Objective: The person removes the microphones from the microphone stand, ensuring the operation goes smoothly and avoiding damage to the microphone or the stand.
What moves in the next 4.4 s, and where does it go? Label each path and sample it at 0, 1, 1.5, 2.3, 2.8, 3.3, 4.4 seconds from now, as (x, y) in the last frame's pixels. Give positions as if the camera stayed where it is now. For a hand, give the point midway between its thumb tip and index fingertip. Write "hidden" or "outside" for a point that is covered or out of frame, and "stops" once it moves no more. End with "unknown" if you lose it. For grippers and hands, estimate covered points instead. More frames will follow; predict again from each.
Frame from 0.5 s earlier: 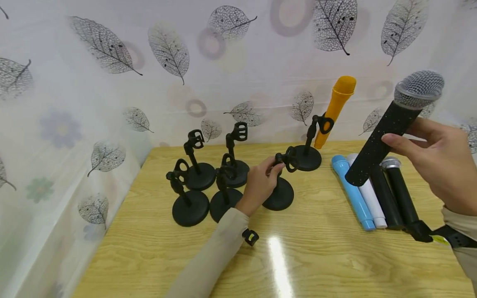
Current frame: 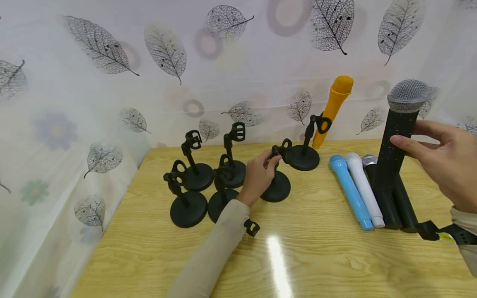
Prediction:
black speckled microphone with silver head: (397, 137) (353, 175) (340, 188) (341, 192) stops
black microphone stand with round base: (277, 174) (273, 162) (272, 158) (270, 156) stops
left hand: (280, 156) (277, 145) (274, 141) (272, 140) (272, 140) (270, 143) (301, 149)
right hand: (399, 127) (350, 161) (335, 180) (337, 184) (337, 185) (335, 184) (339, 161)

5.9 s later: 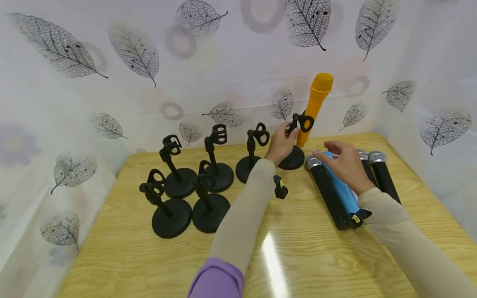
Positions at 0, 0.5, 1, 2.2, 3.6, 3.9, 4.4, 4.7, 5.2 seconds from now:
orange microphone: (314, 108) (312, 112) (314, 118) (313, 137) (292, 157) (288, 159) (285, 161) (285, 158) (290, 148)
black microphone stand with round base: (293, 144) (292, 149) (291, 155) (288, 176) (270, 197) (267, 201) (264, 203) (263, 204) (262, 206)
left hand: (296, 124) (296, 129) (296, 136) (295, 160) (275, 181) (271, 184) (267, 186) (266, 188) (264, 191)
right hand: (318, 147) (317, 145) (317, 139) (307, 139) (288, 162) (283, 166) (280, 168) (281, 165) (284, 155)

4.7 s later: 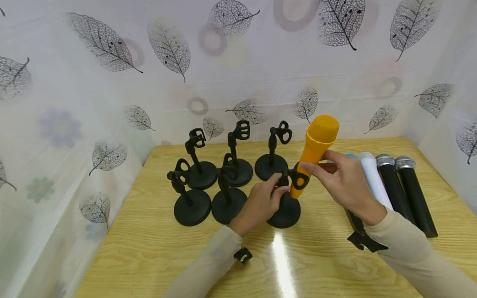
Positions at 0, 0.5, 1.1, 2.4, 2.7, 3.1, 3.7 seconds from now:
orange microphone: (312, 155) (318, 145) (331, 132) (333, 151) (327, 171) (324, 185) (325, 190)
black microphone stand with round base: (285, 200) (283, 202) (283, 202) (277, 192) stops
left hand: (288, 185) (286, 188) (285, 189) (278, 175) stops
right hand: (306, 163) (309, 153) (318, 142) (331, 147) (322, 164) (321, 179) (320, 178)

